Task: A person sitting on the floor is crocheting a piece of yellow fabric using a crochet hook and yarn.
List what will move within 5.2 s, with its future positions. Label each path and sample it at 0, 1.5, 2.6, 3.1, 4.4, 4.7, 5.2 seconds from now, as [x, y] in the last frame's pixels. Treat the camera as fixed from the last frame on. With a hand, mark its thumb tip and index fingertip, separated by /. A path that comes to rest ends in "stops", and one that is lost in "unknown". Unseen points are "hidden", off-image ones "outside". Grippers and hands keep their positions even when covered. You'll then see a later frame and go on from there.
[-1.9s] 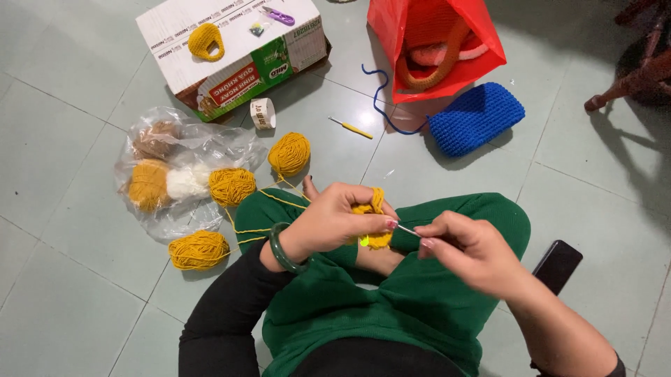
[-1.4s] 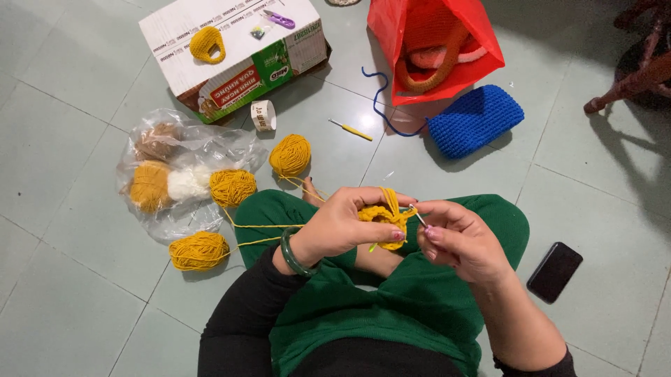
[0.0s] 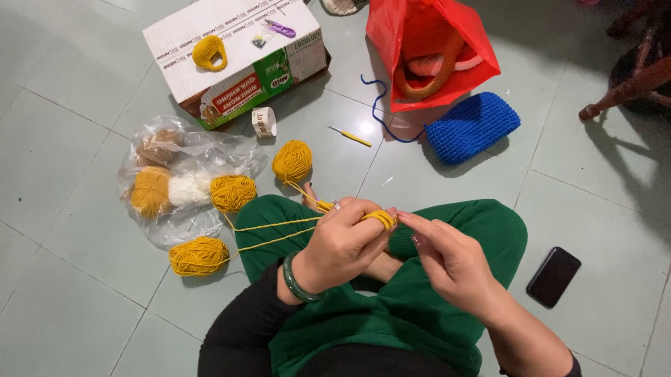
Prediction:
yellow crochet piece: [382, 220] [387, 239] [379, 226] [388, 211] [392, 237] [404, 218] [383, 228]
left hand: [391, 224]/[386, 232] [395, 245]/[398, 197] [383, 228]/[384, 196] [392, 214]/[386, 207] [401, 243]/[406, 223] [408, 222]/[413, 197] [389, 235]/[389, 187]
right hand: [417, 239]/[398, 211] [424, 243]/[403, 226] [431, 232]/[404, 223] [413, 226]/[394, 215] [427, 245]/[404, 221] [423, 225]/[417, 209] [417, 229]/[412, 220]

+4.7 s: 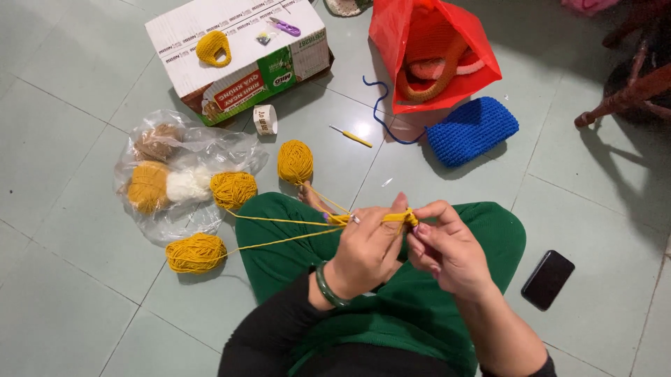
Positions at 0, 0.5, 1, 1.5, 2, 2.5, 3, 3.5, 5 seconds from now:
yellow crochet piece: [405, 219] [383, 229] [367, 243] [394, 241] [389, 245] [394, 203] [381, 227] [391, 236] [366, 244]
metal crochet hook with pink handle: [413, 230] [411, 223] [408, 247] [402, 228] [397, 238] [398, 231] [400, 224] hidden [401, 239]
left hand: [409, 223]/[414, 198] [389, 236]/[389, 188] [362, 241]/[392, 230] [384, 240]/[394, 236] [380, 241]/[389, 229] [389, 217]/[396, 194] [385, 229]/[386, 193] [389, 229]/[395, 221] [363, 234]/[397, 200]
right hand: [422, 227]/[417, 211] [415, 230]/[411, 221] [429, 247]/[422, 246] [421, 242]/[403, 227] [436, 241]/[402, 235] [414, 229]/[391, 210] [417, 224]/[401, 218] [425, 241]/[400, 226] [422, 241]/[413, 236]

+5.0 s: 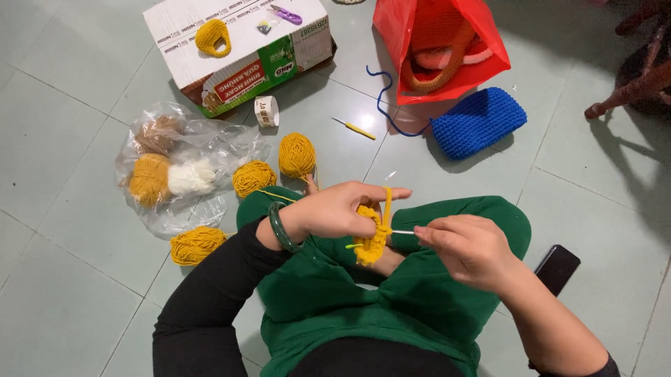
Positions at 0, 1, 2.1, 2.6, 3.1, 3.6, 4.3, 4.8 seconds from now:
yellow crochet piece: [370, 237] [387, 227] [394, 187] [388, 218] [407, 229] [394, 213] [372, 240] [400, 239]
metal crochet hook with pink handle: [407, 232] [398, 217] hidden [420, 219] [422, 219] [410, 200] [413, 229] [407, 222]
left hand: [367, 227]/[402, 192] [382, 222]/[390, 203] [390, 197]/[383, 177] [379, 215]/[382, 210] [400, 225]/[401, 217] [401, 217]/[400, 202] [371, 232]/[393, 221] [391, 236]/[397, 231]
right hand: [428, 234]/[419, 229] [434, 229]/[402, 217] [408, 199]/[394, 187] [433, 221]/[403, 209] [435, 231]/[418, 201] [422, 212]/[419, 192] [432, 228]/[426, 229] [429, 232]/[408, 219]

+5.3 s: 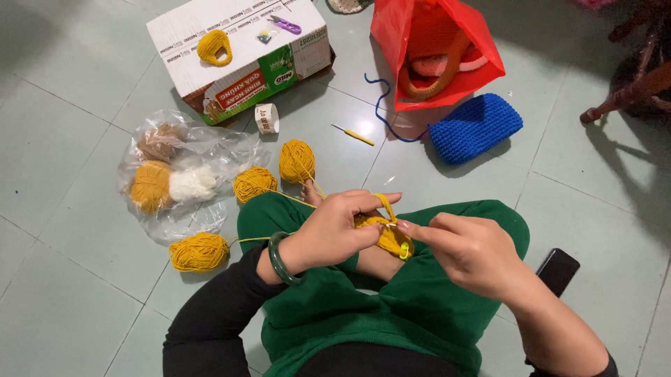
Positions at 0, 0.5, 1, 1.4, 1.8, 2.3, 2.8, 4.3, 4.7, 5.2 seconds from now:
yellow crochet piece: [389, 237] [405, 192] [386, 221] [400, 235] [403, 213] [382, 236] [389, 246] [410, 187] [386, 227] [403, 241]
metal crochet hook with pink handle: [396, 225] [407, 225] [420, 225] [419, 222] [415, 220] [410, 218] [412, 231] hidden [416, 227] [417, 228]
left hand: [379, 227]/[390, 214] [392, 203]/[394, 182] [381, 221]/[380, 217] [396, 230]/[398, 221] [404, 217]/[411, 196] [380, 229]/[386, 219] [383, 237]/[391, 236] [397, 207]/[396, 194] [381, 226]/[373, 232] [394, 233]/[392, 230]
right hand: [431, 234]/[408, 228] [410, 211]/[394, 201] [431, 226]/[404, 218] [431, 235]/[413, 211] [420, 217]/[410, 199] [422, 223]/[413, 216] [429, 237]/[405, 215] [409, 210]/[401, 197] [428, 229]/[400, 221] [429, 238]/[408, 211]

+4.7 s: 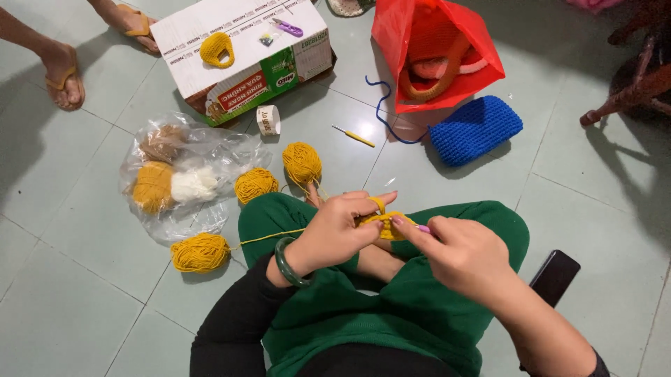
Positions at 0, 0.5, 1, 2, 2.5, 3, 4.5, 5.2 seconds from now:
yellow crochet piece: [386, 226] [402, 240] [385, 217] [392, 250] [392, 244] [407, 185] [382, 238] [385, 252]
metal crochet hook with pink handle: [415, 226] [417, 227] [398, 209] [406, 233] [391, 230] hidden [399, 216] [402, 223]
left hand: [380, 225]/[373, 230] [394, 232]/[392, 229] [391, 222]/[393, 208] [387, 238]/[383, 237] [375, 235]/[387, 223] [390, 200]/[392, 176] [380, 229]/[376, 218] [377, 238]/[392, 231]
right hand: [428, 228]/[399, 220] [428, 237]/[408, 210] [409, 222]/[407, 203] [416, 238]/[392, 226] [429, 232]/[395, 224] [407, 210]/[391, 196] [403, 222]/[399, 214] [414, 228]/[392, 210]

